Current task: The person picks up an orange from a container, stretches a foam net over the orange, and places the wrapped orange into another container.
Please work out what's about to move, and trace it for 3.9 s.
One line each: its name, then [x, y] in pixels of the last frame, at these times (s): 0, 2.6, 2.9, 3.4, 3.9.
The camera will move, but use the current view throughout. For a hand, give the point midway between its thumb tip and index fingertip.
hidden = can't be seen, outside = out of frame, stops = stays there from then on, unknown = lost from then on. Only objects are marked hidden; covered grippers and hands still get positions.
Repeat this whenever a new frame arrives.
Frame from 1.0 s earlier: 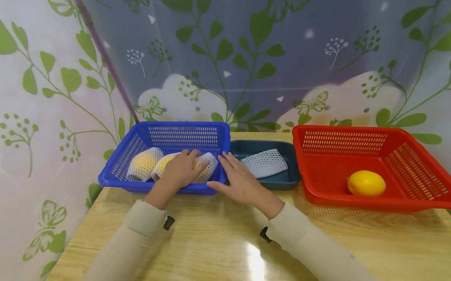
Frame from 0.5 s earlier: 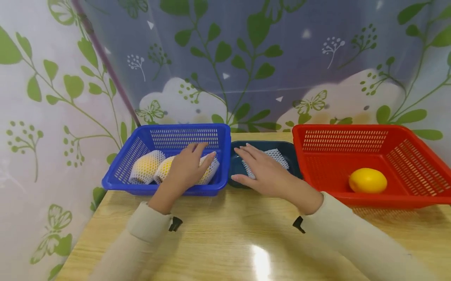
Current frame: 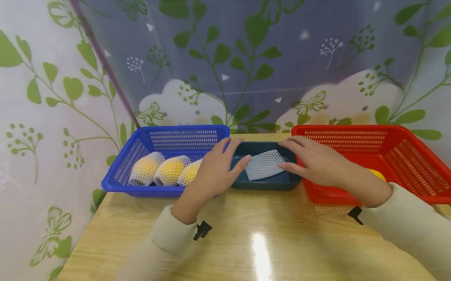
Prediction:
yellow orange: [375, 176] hidden [357, 167] [334, 159] [301, 166]

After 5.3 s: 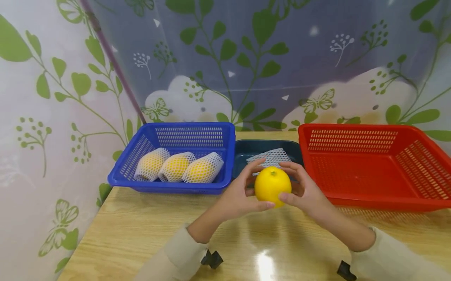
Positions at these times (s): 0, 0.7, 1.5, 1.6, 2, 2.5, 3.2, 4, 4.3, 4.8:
yellow orange: [273, 187] [266, 196] [263, 221] [263, 221] [264, 218] stops
left hand: [267, 178] [260, 186] [259, 212] [259, 213] [260, 212] [262, 210] stops
right hand: [275, 176] [267, 188] [262, 212] [262, 213] [263, 212] [262, 211] [266, 195] [261, 149] [265, 151] [263, 156]

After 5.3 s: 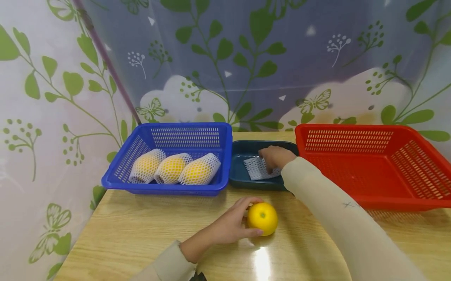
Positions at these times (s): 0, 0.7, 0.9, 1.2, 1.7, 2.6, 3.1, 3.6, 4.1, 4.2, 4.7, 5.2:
white foam net: [264, 168] [266, 168] [267, 166] [264, 163] [265, 161] [262, 173] [266, 175] [276, 200] [255, 211] [252, 212] [260, 192] [269, 195]
left hand: [261, 212] [261, 212] [261, 212] [261, 212] [256, 200] [244, 168] [240, 170] [246, 175] [249, 181] [250, 182] [251, 185] [252, 194]
right hand: [262, 164] [262, 160] [263, 158] [261, 155] [264, 153] [267, 169] [276, 166] [279, 152] [261, 180] [261, 185] [268, 181] [270, 187]

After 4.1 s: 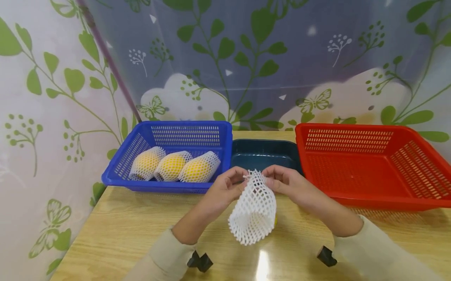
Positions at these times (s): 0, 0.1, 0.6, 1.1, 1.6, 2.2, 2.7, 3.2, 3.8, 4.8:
yellow orange: [264, 219] [264, 219] [264, 219] [264, 219] [264, 219] [264, 219] [263, 219] [265, 209] [264, 183] [261, 163]
white foam net: [254, 208] [251, 209] [260, 190] [269, 193] [267, 202] [263, 210] [263, 209] [266, 198] [263, 171] [261, 153]
left hand: [249, 179] [249, 180] [251, 183] [251, 192] [251, 204] [246, 209] [248, 203] [252, 193] [247, 170] [245, 153]
right hand: [260, 178] [260, 183] [267, 179] [269, 185] [276, 198] [271, 208] [273, 202] [272, 190] [268, 168] [265, 152]

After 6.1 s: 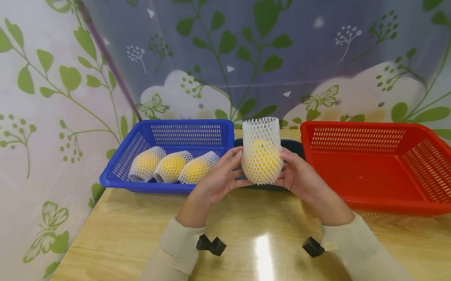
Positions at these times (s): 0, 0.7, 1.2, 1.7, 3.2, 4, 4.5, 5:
yellow orange: [262, 162] [262, 162] [264, 163] [262, 166] [268, 172] [268, 175] stops
white foam net: [261, 152] [262, 153] [264, 156] [262, 159] [268, 167] [269, 172] [269, 174] [271, 176]
left hand: [244, 150] [244, 152] [246, 154] [245, 154] [250, 163] [250, 162] [251, 166] [252, 168]
right hand: [271, 149] [271, 147] [270, 149] [268, 152] [275, 157] [276, 167] [279, 161] [279, 161]

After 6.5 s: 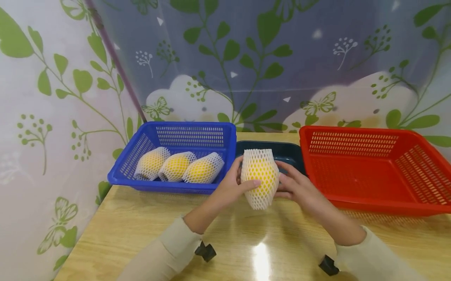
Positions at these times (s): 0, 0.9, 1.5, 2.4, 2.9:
yellow orange: [260, 177] [244, 163] [219, 122] [215, 143] [215, 147]
white foam net: [260, 178] [244, 163] [221, 122] [217, 143] [217, 148]
left hand: [253, 165] [239, 152] [220, 121] [220, 144] [219, 149]
right hand: [274, 166] [259, 164] [228, 161] [222, 168] [221, 168]

